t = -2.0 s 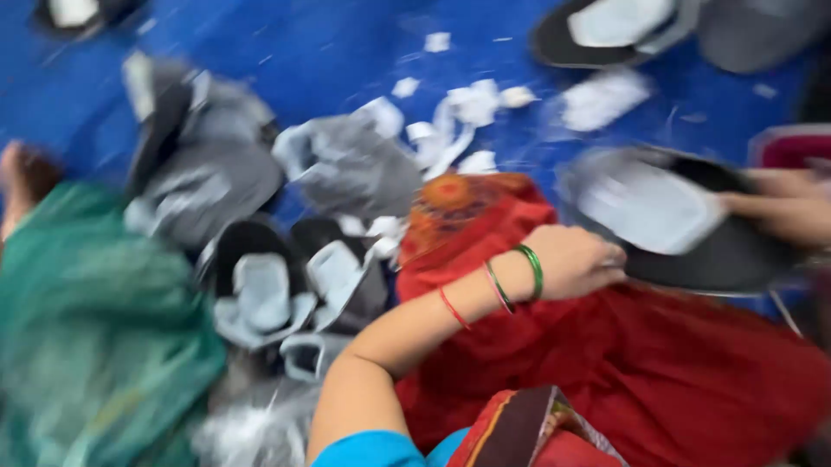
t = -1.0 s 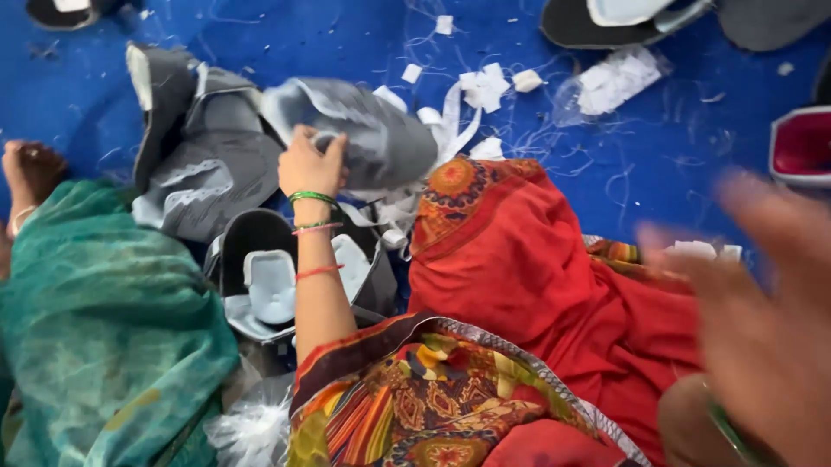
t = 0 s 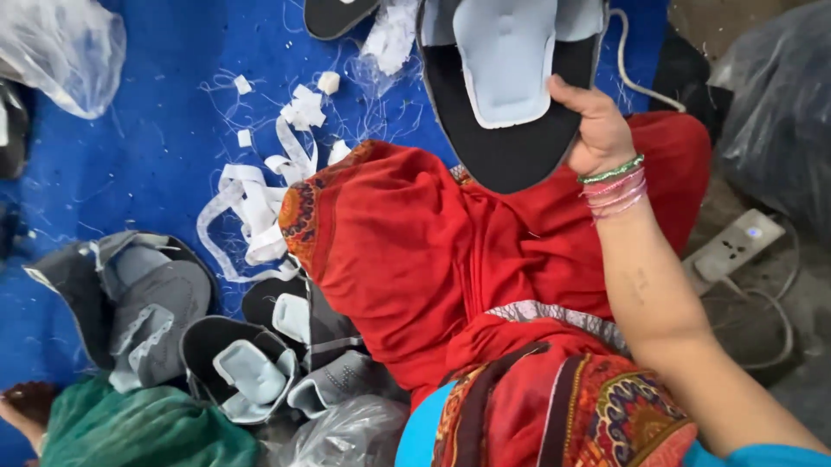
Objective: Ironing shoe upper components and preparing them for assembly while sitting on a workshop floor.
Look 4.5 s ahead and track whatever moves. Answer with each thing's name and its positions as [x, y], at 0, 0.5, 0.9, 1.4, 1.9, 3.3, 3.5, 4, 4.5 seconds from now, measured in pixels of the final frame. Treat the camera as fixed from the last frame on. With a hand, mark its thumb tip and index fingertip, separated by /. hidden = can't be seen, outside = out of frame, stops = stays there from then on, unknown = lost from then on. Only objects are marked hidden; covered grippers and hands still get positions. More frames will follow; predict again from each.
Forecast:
grey shoe upper with pale blue tongue: [509, 78] [515, 85] [467, 158] [467, 144] [471, 148] [474, 149] [474, 146] [479, 147] [481, 141]
clear plastic packet of white labels: [387, 42] [387, 42] [387, 42] [395, 38] [410, 46] stops
small white label: hidden hidden hidden hidden hidden hidden [395, 80] [388, 72] [472, 70]
left hand: [324, 423]/[338, 393] [521, 117]/[492, 77] [465, 101]/[452, 116] [380, 71]/[377, 62] [396, 82]/[392, 83] [397, 94]/[385, 75] [398, 85]/[390, 83] [383, 82]/[376, 77] [465, 73]/[465, 67]
right hand: [554, 78]/[531, 69] [562, 74]/[537, 62] [478, 173]/[470, 159] [475, 179]/[462, 154] [477, 177]/[463, 151] [479, 158]/[469, 145] [478, 160]/[470, 145] [491, 139]/[492, 105] [483, 139]/[493, 78]

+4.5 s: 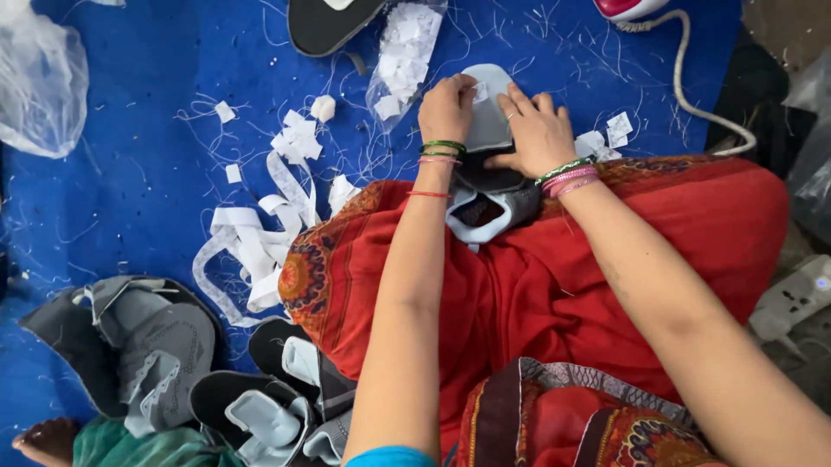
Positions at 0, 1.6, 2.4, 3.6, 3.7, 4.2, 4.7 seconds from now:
pink and white electric iron: [630, 9] [614, 20] [537, 113] [512, 122] [522, 123] [527, 149] [569, 27]
grey shoe upper with pale blue tongue: [488, 169] [496, 171] [506, 177] [494, 182] [494, 180] stops
small white label: [479, 92] [487, 88] [494, 103] stops
left hand: [472, 89]/[473, 82] [476, 130]/[479, 93] [486, 139]/[473, 110] [509, 213]/[509, 177] stops
right hand: [490, 166]/[504, 96] outside [516, 103]/[555, 64] [500, 107]/[533, 79] [510, 117]/[537, 84] [526, 137]/[549, 97] outside

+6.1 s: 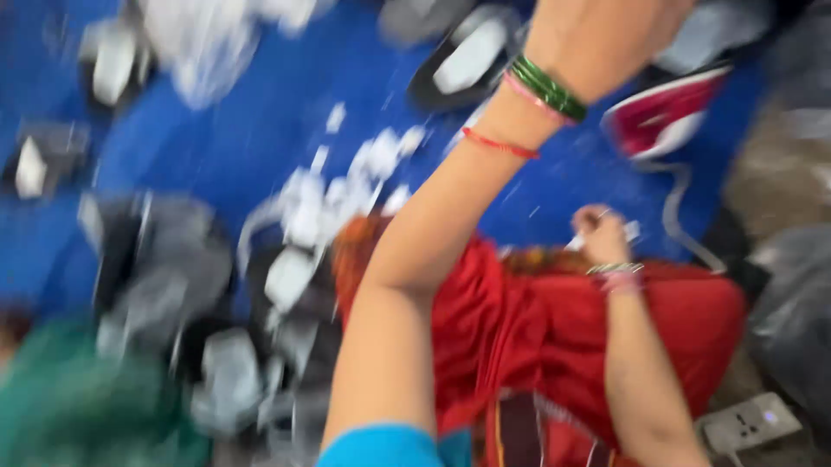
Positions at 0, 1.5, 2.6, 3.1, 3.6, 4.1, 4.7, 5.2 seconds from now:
pink and white electric iron: [662, 114] [662, 114] [662, 114] [662, 114] [662, 114] [662, 114] [662, 114] [653, 201]
grey shoe upper with pale blue tongue: [286, 283] [586, 206] [544, 270] [532, 268] [534, 278] stops
small white label: hidden hidden hidden [498, 188] [569, 217] stops
left hand: [677, 0]/[651, 12] [592, 202]/[590, 176] [477, 191]/[478, 189] [493, 185]/[492, 180] [562, 212]/[565, 209] [549, 238]/[561, 220] stops
right hand: [579, 220]/[577, 218] [672, 200]/[609, 181] [534, 284]/[533, 267] [548, 276]/[574, 232] [545, 279]/[577, 229] [545, 280]/[573, 224] [653, 212]/[699, 209] [592, 216]/[626, 205]

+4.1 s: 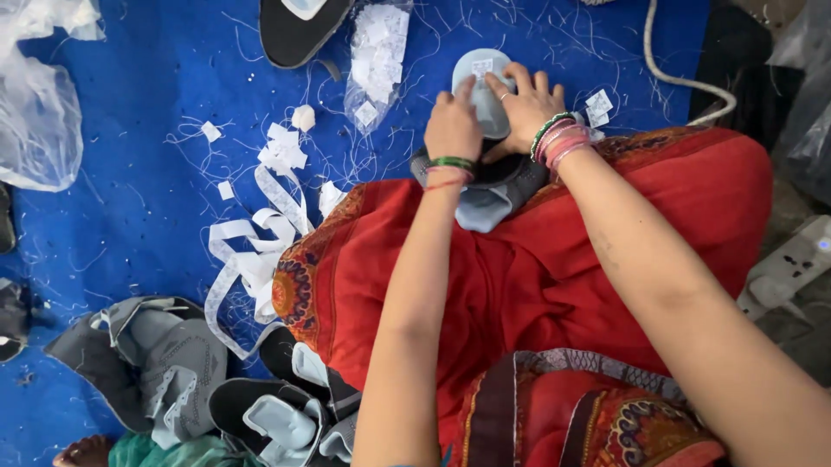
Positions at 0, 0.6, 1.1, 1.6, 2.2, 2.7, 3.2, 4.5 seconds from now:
pink and white electric iron: outside outside [528, 44] [553, 16] [560, 58] [554, 18] [552, 59] outside
left hand: [471, 109]/[473, 78] [468, 120]/[473, 77] [472, 118]/[478, 81] [526, 164]/[509, 123] [535, 166]/[509, 124] [533, 166]/[509, 124] [535, 165]/[511, 122] [525, 166]/[502, 123]
right hand: [488, 164]/[488, 76] [577, 1]/outside [497, 64]/[534, 19] [499, 51]/[533, 1] [518, 81]/[545, 40] [505, 56]/[534, 15] [510, 82]/[540, 43] outside

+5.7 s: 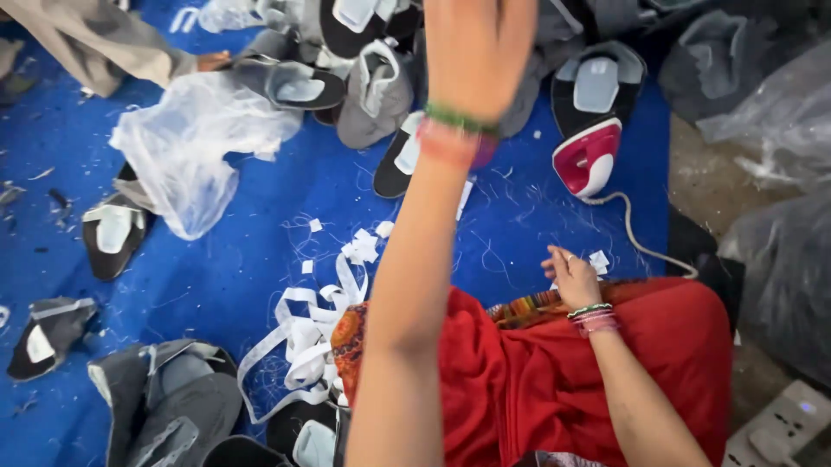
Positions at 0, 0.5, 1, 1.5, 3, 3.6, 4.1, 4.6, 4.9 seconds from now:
grey shoe upper with pale blue tongue: [244, 454] [244, 454] outside [208, 398] [314, 340] stops
grey shoe upper with pale blue tongue: hidden hidden hidden hidden [524, 270] [511, 307] stops
right hand: [557, 252]/[550, 248] [536, 267]/[538, 266] [542, 263]/[542, 264] [473, 319]/[472, 286] [587, 252]/[559, 242] [502, 363]/[503, 337] [502, 360]/[491, 325] [500, 321]/[494, 308] [495, 320]/[490, 304]

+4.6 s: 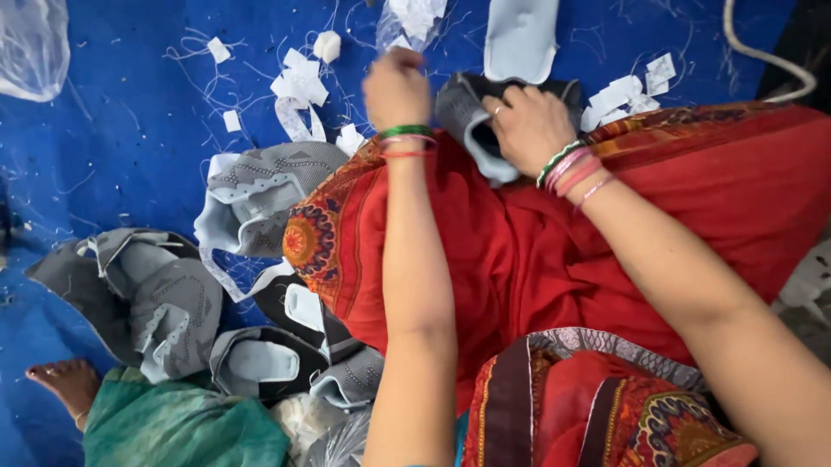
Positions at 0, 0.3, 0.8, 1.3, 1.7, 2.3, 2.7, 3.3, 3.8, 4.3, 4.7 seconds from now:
grey shoe upper with pale blue tongue: [509, 101] [508, 96] [500, 103] [495, 109] [502, 105] [501, 103] [497, 106] [499, 94] stops
small white label: hidden [396, 43] [424, 31] [508, 13] [515, 9] [508, 1] [508, 5] hidden hidden hidden [508, 5]
left hand: [411, 67]/[421, 58] [393, 46]/[393, 35] [410, 29]/[402, 22] [498, 11]/[492, 9] [485, 34]/[487, 4] [491, 57]/[501, 7] [491, 54]/[501, 11] [549, 120]/[527, 70] stops
right hand: [496, 126]/[487, 107] [489, 126]/[481, 102] [487, 117]/[494, 97] [502, 110]/[525, 15] [507, 104]/[519, 14] outside outside outside [521, 19]/outside [544, 46]/[577, 1] outside

